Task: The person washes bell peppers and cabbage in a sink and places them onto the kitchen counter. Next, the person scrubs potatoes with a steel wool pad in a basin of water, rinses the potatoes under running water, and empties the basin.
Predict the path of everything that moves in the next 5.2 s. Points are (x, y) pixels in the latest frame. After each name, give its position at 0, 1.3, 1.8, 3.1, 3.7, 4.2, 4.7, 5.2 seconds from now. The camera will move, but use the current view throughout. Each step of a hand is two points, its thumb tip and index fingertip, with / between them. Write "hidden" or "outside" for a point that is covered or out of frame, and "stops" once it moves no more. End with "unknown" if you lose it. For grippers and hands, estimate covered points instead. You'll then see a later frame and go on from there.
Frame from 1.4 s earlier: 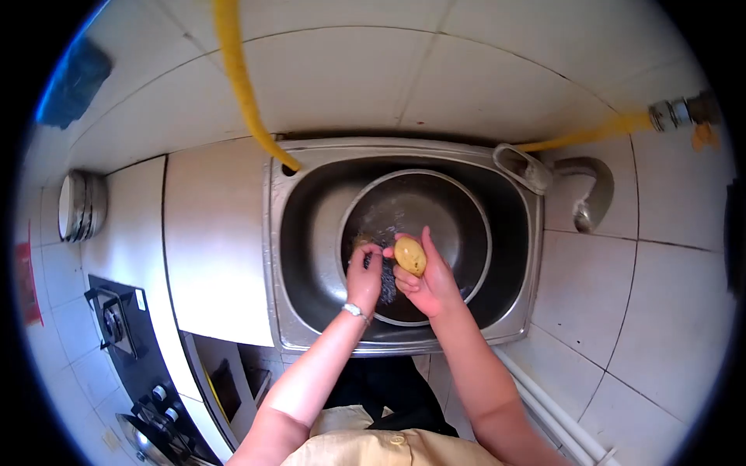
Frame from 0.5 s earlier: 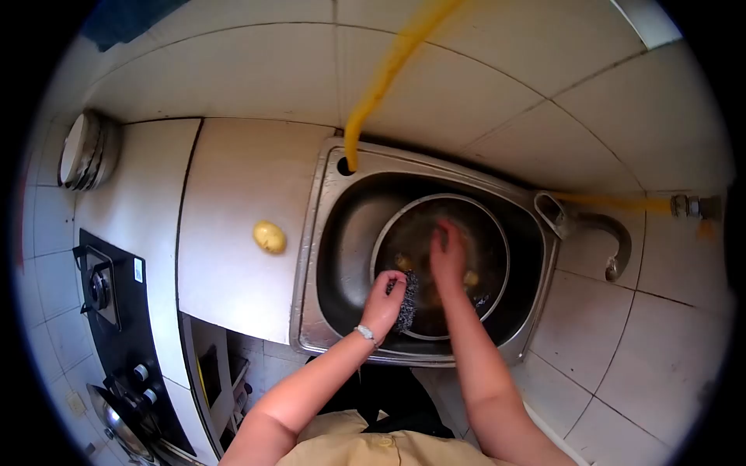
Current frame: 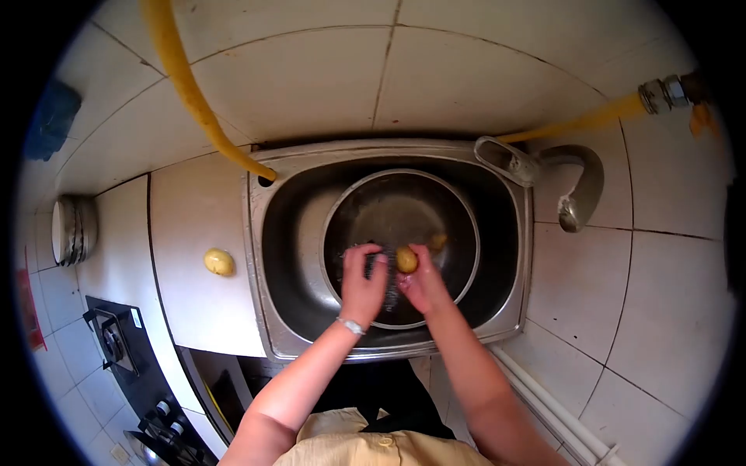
small yellow-brown potato: (406, 259) (429, 269) hidden hidden (425, 266) (425, 250) (422, 262) (415, 278)
steel wool pad: (384, 282) (380, 228) (430, 241) (424, 260) (412, 238) (397, 253) (381, 270) (409, 239)
left hand: (383, 260)/(377, 250) (391, 245)/(387, 232) (432, 243)/(431, 235) (427, 250)/(423, 243) (418, 236)/(415, 231) (387, 231)/(384, 219) (388, 255)/(385, 246) (415, 241)/(411, 244)
right hand: (410, 251)/(398, 255) (441, 258)/(426, 257) (424, 261)/(415, 265) (437, 252)/(421, 249) (433, 253)/(416, 257) (431, 239)/(417, 247) (434, 244)/(411, 251) (427, 259)/(417, 265)

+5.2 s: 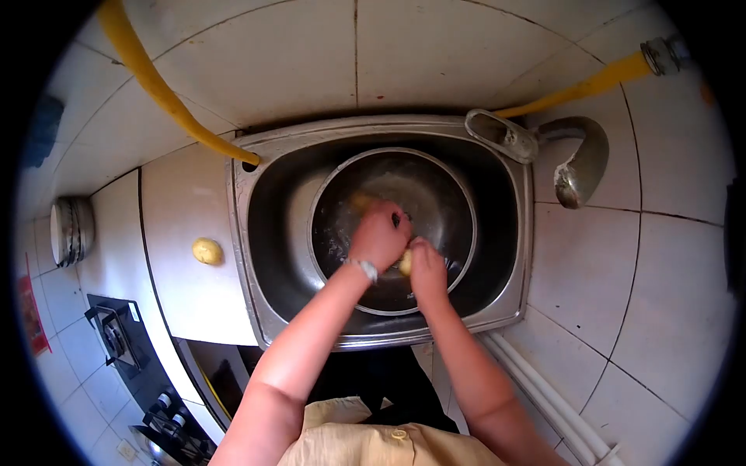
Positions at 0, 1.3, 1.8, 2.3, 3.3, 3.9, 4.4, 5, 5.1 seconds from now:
small yellow-brown potato: (407, 262) hidden (424, 243) (418, 240) (406, 233) (423, 248) (425, 254) (417, 254) (416, 254)
steel wool pad: (399, 220) (432, 229) (425, 222) (418, 216) (404, 244) (372, 226) (390, 233) (419, 242) (410, 234)
left hand: (405, 222)/(402, 226) (432, 220)/(424, 217) (388, 227)/(391, 210) (425, 216)/(421, 206) (414, 257)/(413, 245) (375, 229)/(375, 222) (415, 215)/(411, 212) (420, 249)/(418, 241) (411, 224)/(408, 221)
right hand: (418, 241)/(409, 248) (442, 228)/(422, 230) (440, 226)/(417, 234) (421, 238)/(406, 239) (416, 228)/(397, 223) (441, 229)/(421, 235) (432, 241)/(421, 243) (420, 237)/(409, 234) (422, 239)/(414, 242)

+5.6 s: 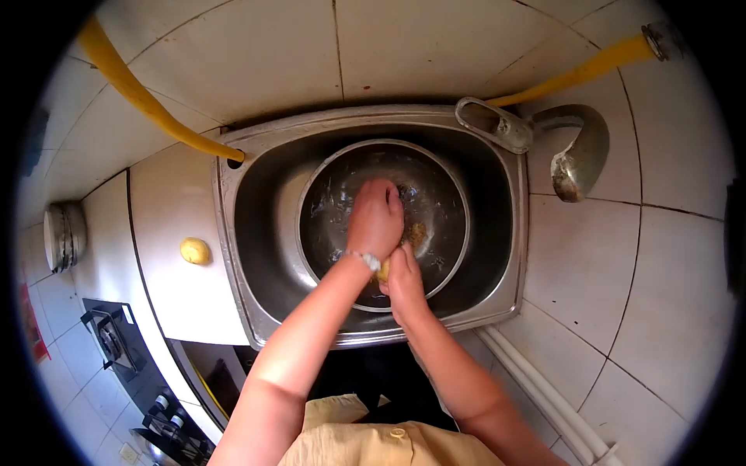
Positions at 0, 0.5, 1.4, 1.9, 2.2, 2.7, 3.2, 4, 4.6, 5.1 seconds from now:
small yellow-brown potato: (385, 269) (413, 243) (409, 248) (406, 251) (405, 254) (404, 257) (385, 244) (349, 218) (201, 206) (201, 206)
steel wool pad: (375, 234) (355, 239) (396, 216) (400, 217) (402, 217) (408, 221) (414, 226) (346, 265) (346, 250) (347, 238)
left hand: (393, 193)/(392, 190) (366, 251)/(366, 237) (415, 233)/(413, 226) (364, 214)/(362, 207) (408, 216)/(403, 212) (398, 212)/(394, 206) (418, 242)/(416, 236) (343, 244)/(341, 238) (353, 248)/(350, 241) (342, 214)/(340, 209)
right hand: (396, 246)/(383, 251) (431, 222)/(407, 229) (413, 237)/(398, 235) (424, 232)/(394, 241) (417, 235)/(399, 238) (418, 232)/(404, 238) (422, 227)/(403, 226) (337, 218)/(340, 203) (256, 204)/(250, 175) (416, 205)/(404, 204)

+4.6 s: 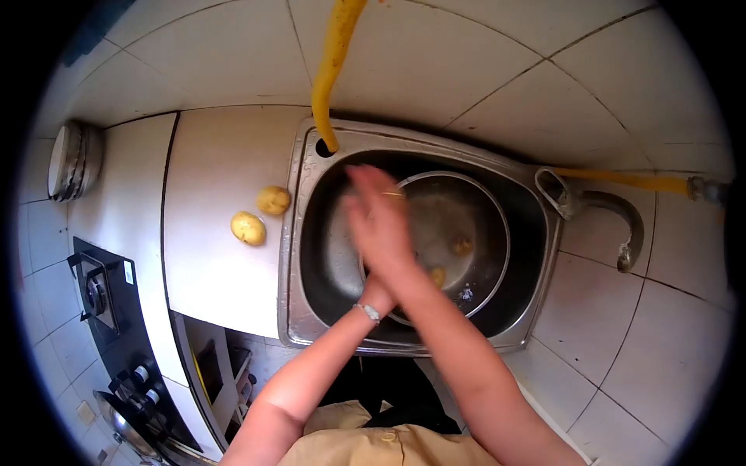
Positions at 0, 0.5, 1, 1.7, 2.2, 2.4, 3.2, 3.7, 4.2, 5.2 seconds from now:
speckled yellow potato: hidden (463, 248) (448, 284) (447, 291) (451, 286) (452, 284) (457, 278) (454, 276) (449, 294) (456, 285)
steel wool pad: (407, 266) (408, 254) (468, 233) (475, 249) (480, 261) hidden hidden hidden (471, 246) (420, 234)
left hand: (409, 264)/(406, 257) (410, 231)/(407, 226) (476, 232)/(470, 233) (456, 231)/(451, 226) (482, 268)/(476, 261) (479, 251)/(472, 249) (467, 261)/(461, 262) (443, 236)/(440, 231) (481, 245)/(475, 245) (426, 238)/(421, 233)
right hand: (353, 203)/(356, 172) (476, 240)/(465, 236) (464, 266)/(453, 260) (463, 271)/(449, 271) (470, 263)/(458, 255) (462, 268)/(451, 260) (465, 267)/(457, 263) (471, 259)/(459, 256) (460, 270)/(450, 267) (473, 265)/(454, 261)

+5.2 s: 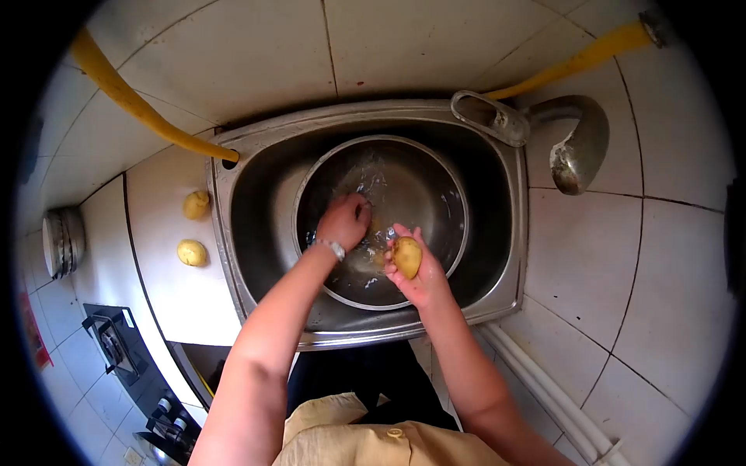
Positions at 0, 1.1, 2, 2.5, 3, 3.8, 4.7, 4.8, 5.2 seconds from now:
speckled yellow potato: (407, 256) (399, 273) (409, 244) (415, 227) (408, 240) (396, 262) (401, 241) stops
steel wool pad: (359, 211) hidden (418, 235) (410, 227) (402, 220) hidden (355, 213) (405, 231) (401, 236)
left hand: (366, 213)/(360, 210) (404, 203)/(396, 202) (418, 219)/(413, 222) (387, 197)/(380, 195) (403, 227)/(397, 221) (396, 195)/(389, 195) (366, 207)/(361, 202) (397, 222)/(394, 218) (396, 216)/(391, 214)
right hand: (421, 230)/(397, 230) (411, 243)/(393, 247) (435, 227)/(422, 222) (422, 207)/(409, 209) (413, 211)/(403, 207) (407, 238)/(389, 234) (412, 217)/(399, 221) (410, 222)/(396, 222) (409, 229)/(391, 226)

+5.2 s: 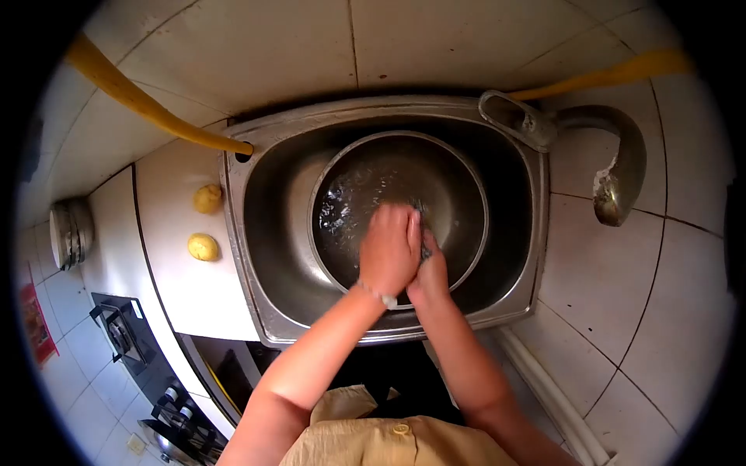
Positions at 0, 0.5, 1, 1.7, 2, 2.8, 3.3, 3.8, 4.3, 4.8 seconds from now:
speckled yellow potato: (419, 239) (421, 237) (412, 252) hidden hidden (419, 244) (418, 262) (297, 243) (206, 219) (206, 219)
steel wool pad: (421, 239) (400, 243) (380, 246) (428, 233) (423, 244) (405, 255) (388, 262) (372, 269) (359, 274) (351, 244)
left hand: (416, 218)/(411, 215) (385, 221)/(379, 217) (373, 226)/(370, 224) (433, 239)/(425, 238) (437, 255)/(429, 254) (414, 238)/(406, 233) (419, 215)/(412, 213) (382, 251)/(376, 245) (351, 249)/(350, 248) (345, 216)/(342, 217)
right hand: (428, 229)/(409, 225) (435, 211)/(417, 216) (429, 219)/(411, 230) (429, 236)/(418, 234) (424, 245)/(403, 238) (426, 223)/(407, 224) (425, 243)/(412, 248) (265, 258)/(273, 233) (321, 193)/(326, 167) (408, 267)/(410, 253)

